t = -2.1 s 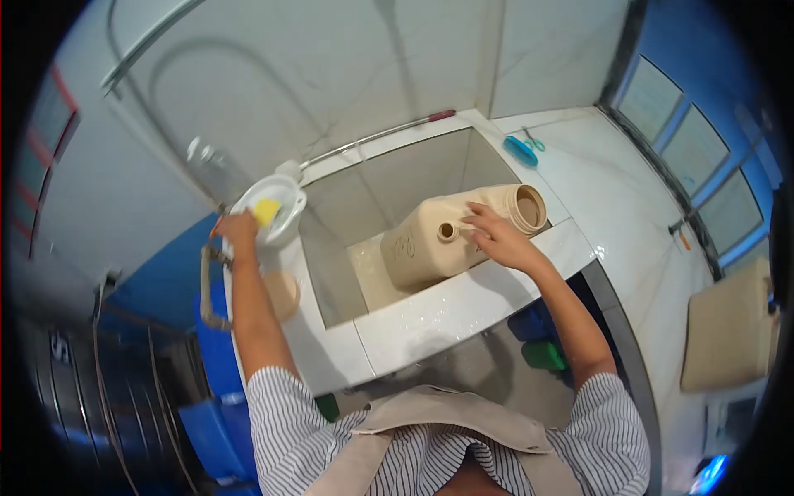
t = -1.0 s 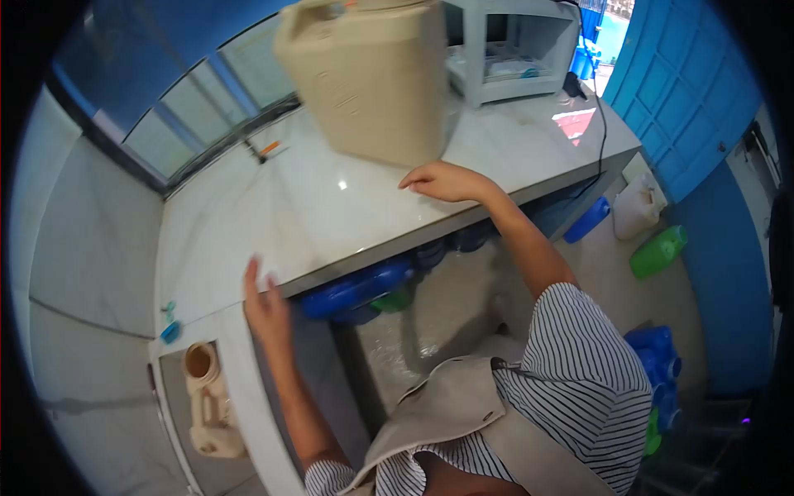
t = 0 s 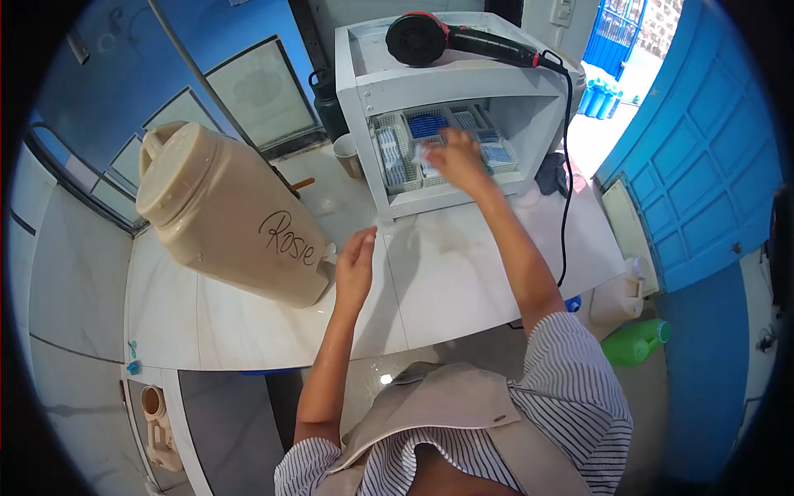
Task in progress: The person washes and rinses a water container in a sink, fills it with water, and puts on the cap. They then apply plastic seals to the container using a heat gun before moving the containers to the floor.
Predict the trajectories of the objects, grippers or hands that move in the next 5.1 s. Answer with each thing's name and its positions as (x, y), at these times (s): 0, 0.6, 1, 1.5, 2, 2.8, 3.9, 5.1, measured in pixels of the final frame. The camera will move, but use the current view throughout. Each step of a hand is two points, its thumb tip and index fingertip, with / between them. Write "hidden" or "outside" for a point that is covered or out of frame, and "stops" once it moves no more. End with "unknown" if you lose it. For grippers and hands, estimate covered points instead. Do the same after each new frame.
red and black heat gun: (447, 41) (447, 41) (447, 41) (447, 41) (447, 41) (437, 12) (565, 198) (420, 265)
small printed plastic seal: (426, 153) (398, 266) (431, 258) (339, 271) (329, 255) stops
left hand: (374, 239)/(377, 231) (394, 263)/(393, 264) (417, 264)/(412, 269) (356, 280)/(351, 278) (345, 256)/(342, 252) (349, 268)/(340, 259) (336, 260)/(331, 259) (326, 269)/(329, 258)
right hand: (426, 164)/(422, 155) (408, 260)/(410, 261) (439, 249)/(436, 247) (439, 250)/(429, 247) (474, 85)/(468, 63) (454, 33)/(456, 18) (585, 258)/(560, 239) (430, 301)/(429, 297)

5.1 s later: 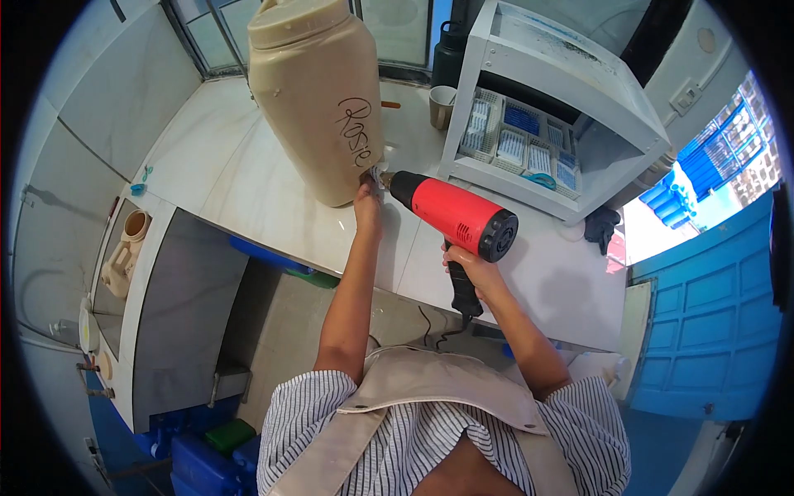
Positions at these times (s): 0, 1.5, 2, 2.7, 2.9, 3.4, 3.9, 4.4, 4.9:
red and black heat gun: (457, 217) (581, 33) (574, 47) stops
large printed plastic seal band: hidden hidden hidden (515, 110) (523, 148) (508, 134) (335, 90) (419, 98) (355, 25)
folded printed plastic seal band: hidden hidden hidden hidden hidden (530, 157) (465, 138) (524, 113) hidden
left hand: (369, 182)/(377, 174) (398, 202)/(396, 174) (411, 203)/(421, 181) (451, 175)/(462, 164) (496, 145)/(501, 149) (498, 123)/(508, 116) (324, 66)/(327, 74) (408, 72)/(406, 87) (305, 22)/(317, 22)
right hand: (447, 252)/(447, 250) (592, 62)/(596, 46) (500, 134)/(496, 129) (530, 119)/(530, 112) (543, 157)/(548, 141) (520, 170)/(521, 158) (484, 124)/(488, 123) (505, 112)/(509, 110) (412, 50)/(415, 44)

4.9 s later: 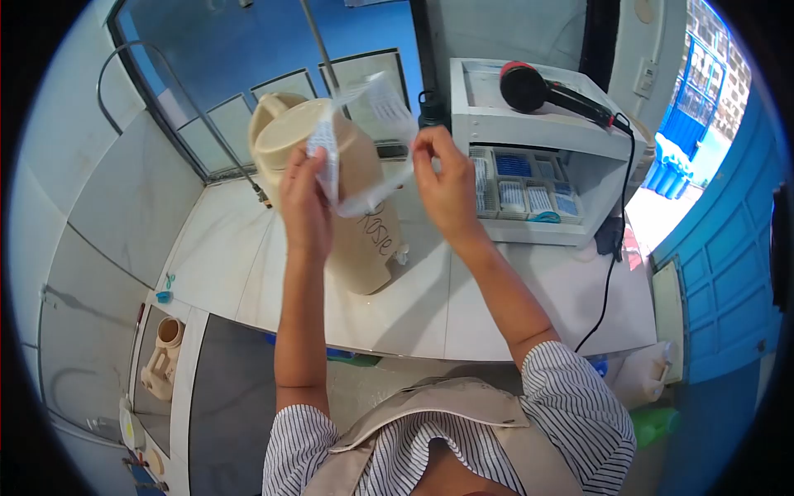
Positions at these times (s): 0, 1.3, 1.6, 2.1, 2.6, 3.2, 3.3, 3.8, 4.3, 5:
large printed plastic seal band: (362, 143) (299, 128) (298, 130) (299, 128) (297, 131) (299, 128) (300, 128) (301, 133) (299, 139) (299, 143)
left hand: (319, 149)/(328, 146) (243, 138)/(245, 122) (261, 153)/(255, 145) (252, 146)/(248, 126) (261, 135)/(263, 130) (259, 129)/(268, 126) (259, 127)/(267, 125) (237, 132)/(230, 132) (233, 138)/(241, 127) (206, 141)/(227, 124)
right hand: (414, 153)/(416, 148) (314, 98)/(306, 84) (304, 103)/(286, 95) (300, 100)/(279, 93) (293, 104)/(277, 105) (286, 109)/(285, 102) (287, 110)/(284, 107) (312, 63)/(305, 79) (333, 55)/(323, 70) (499, 54)/(503, 34)

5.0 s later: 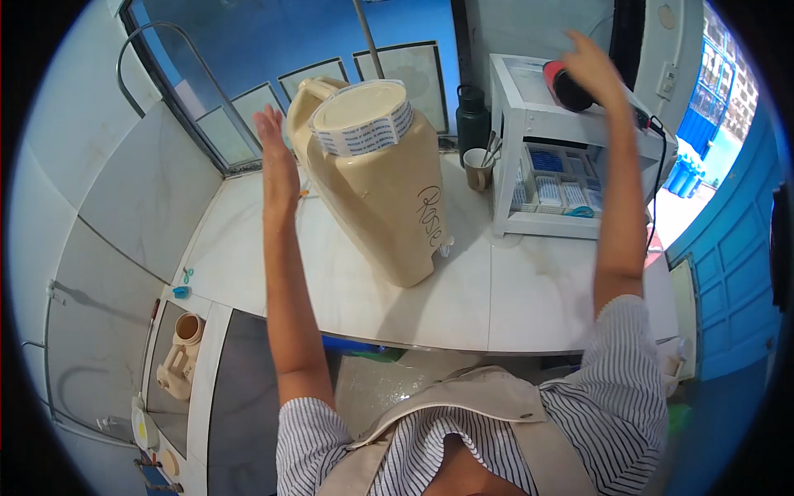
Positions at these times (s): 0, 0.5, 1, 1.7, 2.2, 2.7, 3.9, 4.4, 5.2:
beige water container marked Rosie: (378, 186) (378, 186) (378, 186) (378, 186) (378, 186) (378, 186) (378, 186) (388, 184) (352, 198)
red and black heat gun: (573, 89) (582, 89) (655, 95) (584, 150) (530, 59) (327, 51) (585, 85) (585, 110) (439, 299)
left hand: (267, 112)/(279, 102) (348, 57)/(350, 70) (355, 144)/(299, 129) (350, 143)/(308, 127) (350, 145)/(319, 134) (349, 148)/(310, 139) (350, 153)/(321, 141) (348, 153)/(321, 140) (247, 200)/(260, 170)
right hand: (558, 55)/(558, 36) (590, 105)/(594, 95) (647, 142)/(633, 122) (588, 213)/(565, 196) (564, 112)/(548, 113) (480, 86)/(477, 88) (612, 150)/(588, 142) (594, 166)/(570, 158) (424, 336)/(425, 324)

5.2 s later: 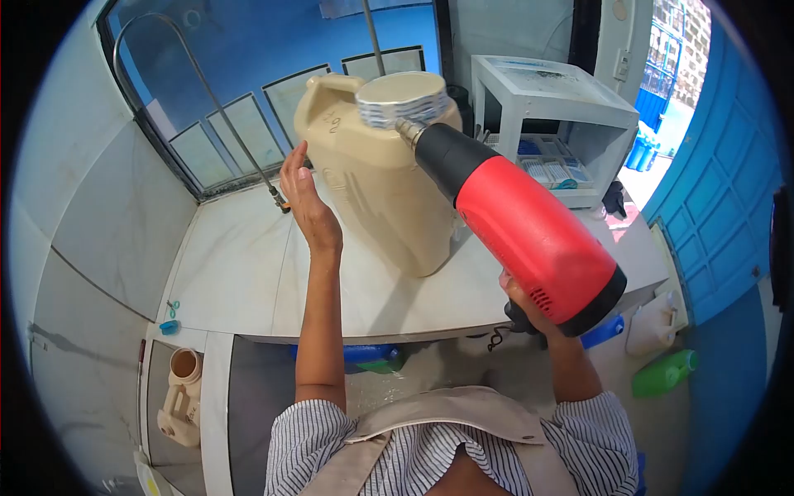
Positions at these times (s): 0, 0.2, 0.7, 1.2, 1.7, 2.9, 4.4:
beige water container marked Rosie: (385, 180) (365, 181) (365, 181) (395, 168) (432, 141) (425, 156) hidden
red and black heat gun: (524, 233) (474, 249) (432, 249) (590, 143) (531, 33) (562, 69) (549, 76)
left hand: (303, 169)/(308, 142) (276, 180)/(290, 156) (278, 169)/(303, 143) (347, 96)/(363, 91) (345, 69)/(329, 70) (449, 92)/(419, 71) unknown
right hand: (506, 279)/(505, 267) (444, 297)/(448, 287) (405, 301)/(414, 282) (599, 196)/(582, 181) (555, 62)/(542, 67) (576, 80)/(569, 68) (565, 84)/(567, 74)

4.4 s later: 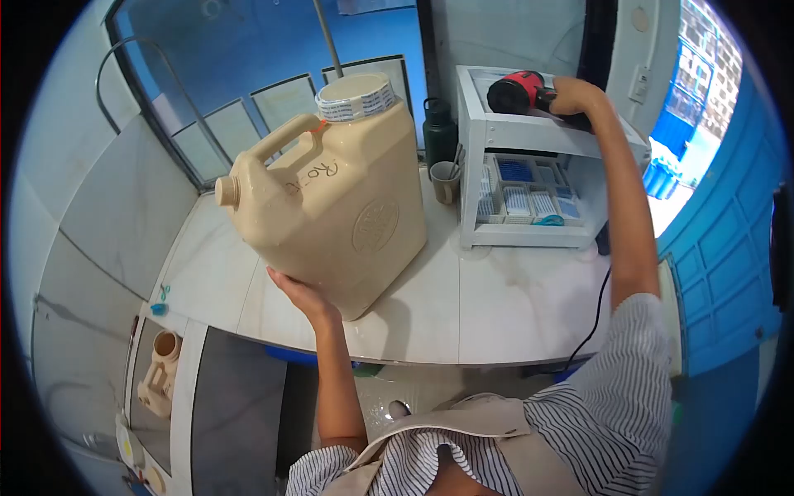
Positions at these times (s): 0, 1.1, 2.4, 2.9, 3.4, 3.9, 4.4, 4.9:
red and black heat gun: (526, 94) (440, 216) (585, 87) (566, 106) (566, 106) (566, 106) (566, 106) (548, 90)
small printed plastic seal: hidden hidden hidden hidden (571, 202) (560, 202) (492, 192) (202, 212)
right hand: (544, 105)/(552, 92) (426, 286)/(427, 257) (599, 117)/(594, 102) (596, 171)/(586, 164) (571, 211)/(568, 208) (565, 224)/(560, 207) (598, 149)/(601, 125) (564, 109)/(566, 96)

